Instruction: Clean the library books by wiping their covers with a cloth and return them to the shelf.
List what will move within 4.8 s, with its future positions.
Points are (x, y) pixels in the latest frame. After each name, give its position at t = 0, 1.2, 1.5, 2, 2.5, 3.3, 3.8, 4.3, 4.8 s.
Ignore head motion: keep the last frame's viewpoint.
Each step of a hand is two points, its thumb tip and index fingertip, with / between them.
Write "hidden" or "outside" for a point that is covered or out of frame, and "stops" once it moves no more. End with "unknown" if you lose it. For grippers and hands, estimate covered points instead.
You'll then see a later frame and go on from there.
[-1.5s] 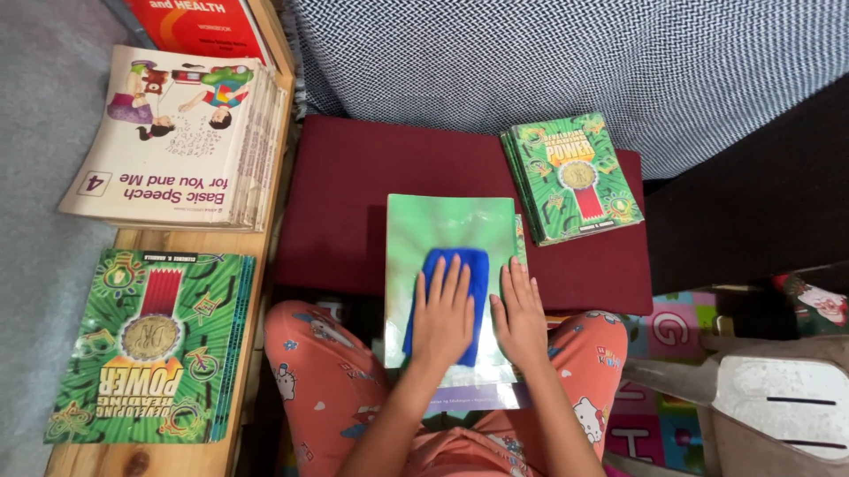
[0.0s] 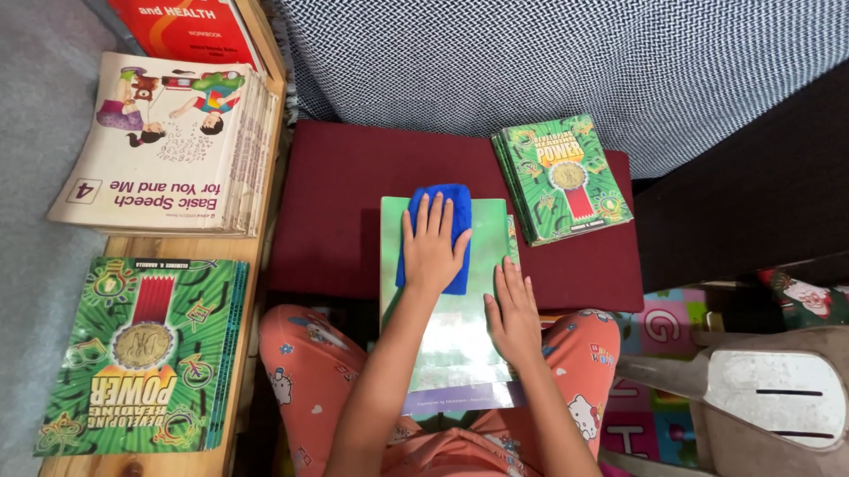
blue cloth: (435, 240) (426, 315) (423, 299) (409, 291) (397, 258) (400, 303) (410, 246) (424, 279) (441, 291)
left hand: (471, 231)/(450, 200) (466, 311)/(446, 274) (463, 294)/(445, 258) (445, 283)/(425, 250) (431, 251)/(411, 220) (438, 297)/(416, 262) (444, 242)/(423, 213) (462, 274)/(444, 241) (477, 287)/(459, 252)

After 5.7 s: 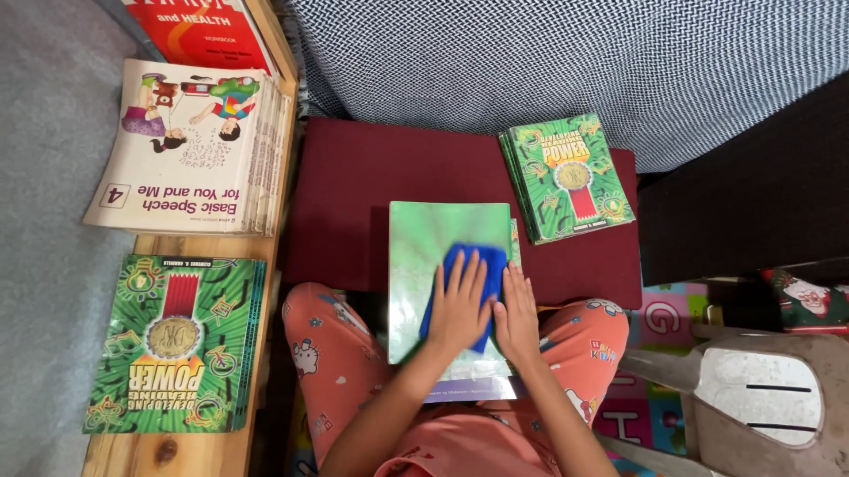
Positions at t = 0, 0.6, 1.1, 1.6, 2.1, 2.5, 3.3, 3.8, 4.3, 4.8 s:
blue cloth: (464, 295) (484, 249) (471, 323) (466, 273) (460, 284) (449, 292) (443, 284) (444, 262) (435, 333) (426, 239)
left hand: (496, 296)/(486, 260) (511, 247)/(502, 218) (502, 322)/(499, 289) (494, 270)/(486, 240) (488, 279)/(481, 247) (478, 286)/(469, 255) (471, 279)/(463, 249) (471, 257)/(461, 227) (464, 331)/(456, 298) (452, 235)/(441, 206)
right hand: (495, 300)/(503, 268) (508, 308)/(517, 266) (513, 312)/(516, 267) (499, 303)/(503, 271) (500, 306)/(501, 275) (496, 306)/(500, 275) stops

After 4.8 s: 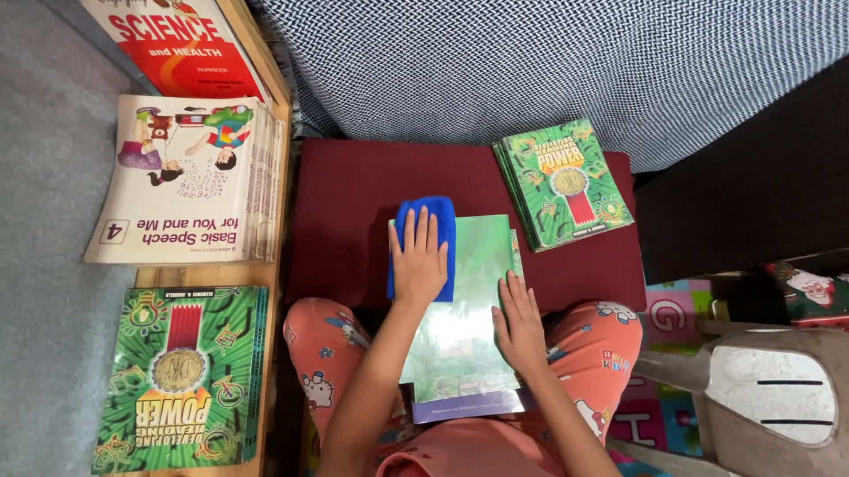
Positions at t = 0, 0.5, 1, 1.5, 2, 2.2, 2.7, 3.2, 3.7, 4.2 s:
blue cloth: (422, 249) (412, 333) (410, 288) (421, 283) (443, 335) (450, 330) (454, 289) (481, 291) (475, 328) (476, 265)
left hand: (448, 243)/(435, 215) (438, 325)/(427, 294) (435, 281)/(423, 252) (447, 276)/(437, 247) (473, 331)/(460, 295) (479, 327)/(469, 292) (481, 282)/(471, 253) (508, 287)/(501, 256) (506, 329)/(498, 293) (501, 261)/(492, 232)
right hand: (493, 308)/(499, 279) (494, 309)/(499, 279) (495, 309)/(501, 279) (494, 309)/(500, 279) (498, 311)/(500, 280) (500, 310)/(501, 280) (500, 308)/(503, 280) (519, 319)/(519, 276) (515, 318)/(518, 278) (513, 314)/(520, 276)

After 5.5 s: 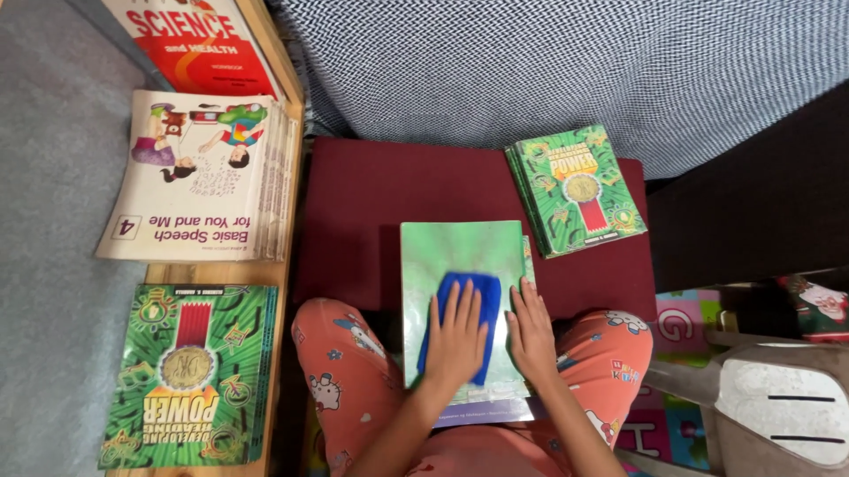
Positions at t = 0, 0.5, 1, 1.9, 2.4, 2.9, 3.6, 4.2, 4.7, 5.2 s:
blue cloth: (460, 327) (455, 261) (453, 349) (444, 346) (430, 290) (425, 292) (439, 337) (457, 331) (469, 261) (477, 352)
left hand: (488, 324)/(480, 291) (481, 256)/(470, 227) (482, 347)/(474, 313) (473, 344)/(463, 307) (454, 286)/(446, 255) (449, 287)/(442, 257) (467, 331)/(458, 296) (485, 328)/(479, 296) (495, 257)/(486, 228) (508, 353)/(501, 316)

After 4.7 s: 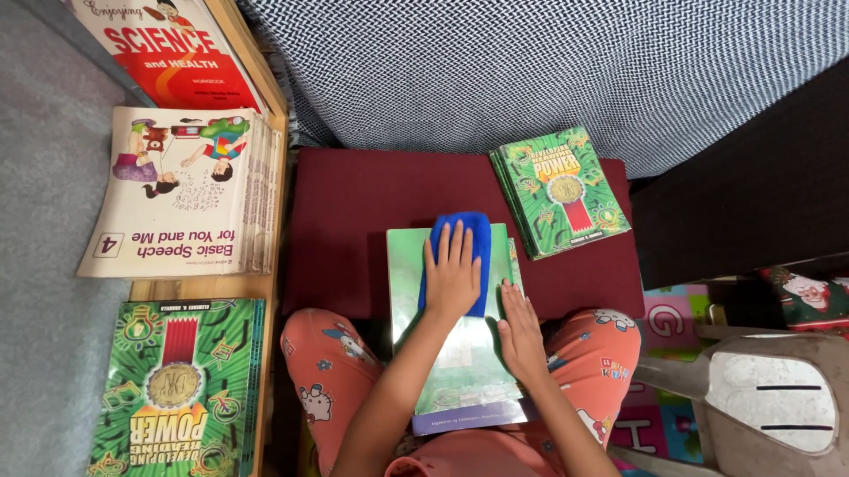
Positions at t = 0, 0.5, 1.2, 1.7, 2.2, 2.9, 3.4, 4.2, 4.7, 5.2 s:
blue cloth: (455, 264) (466, 354) (470, 325) (474, 270) (484, 351) (475, 285) (463, 296) (456, 332) (443, 298) (438, 284)
left hand: (480, 258)/(471, 231) (497, 354)/(489, 317) (495, 323)/(489, 290) (498, 264)/(487, 236) (507, 356)/(497, 319) (491, 287)/(489, 256) (482, 299)/(480, 266) (485, 334)/(474, 298) (469, 298)/(459, 267) (463, 283)/(454, 253)
right hand: (498, 318)/(501, 285) (504, 323)/(508, 284) (508, 322)/(516, 283) (513, 326)/(522, 282) (534, 334)/(555, 291) (520, 325)/(526, 283) (511, 320)/(507, 286) (497, 317)/(504, 285) stops

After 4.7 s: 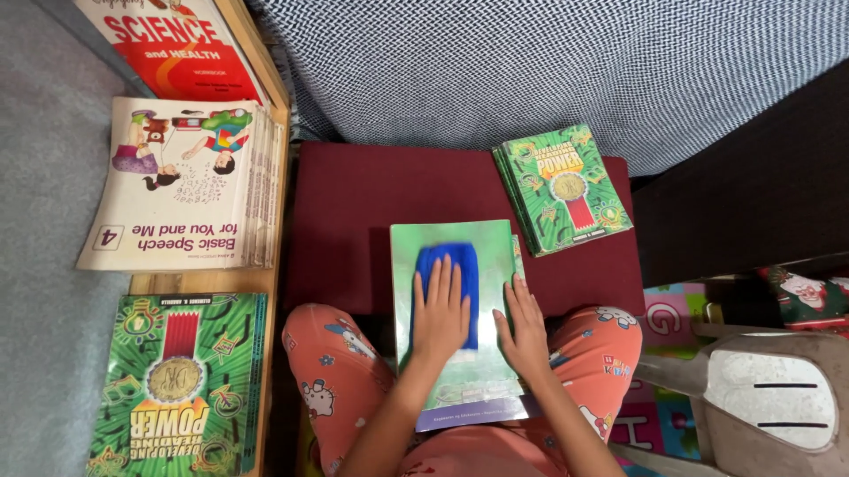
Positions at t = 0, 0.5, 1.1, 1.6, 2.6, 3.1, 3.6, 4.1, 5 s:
blue cloth: (444, 295) (440, 282) (438, 339) (424, 279) (424, 325) (438, 261) (457, 350) (470, 265) (489, 291)
left hand: (470, 296)/(460, 265) (465, 281)/(456, 251) (464, 341)/(454, 305) (446, 281)/(435, 252) (449, 327)/(437, 291) (462, 263)/(453, 236) (483, 351)/(477, 319) (493, 267)/(484, 238) (509, 298)/(504, 267)

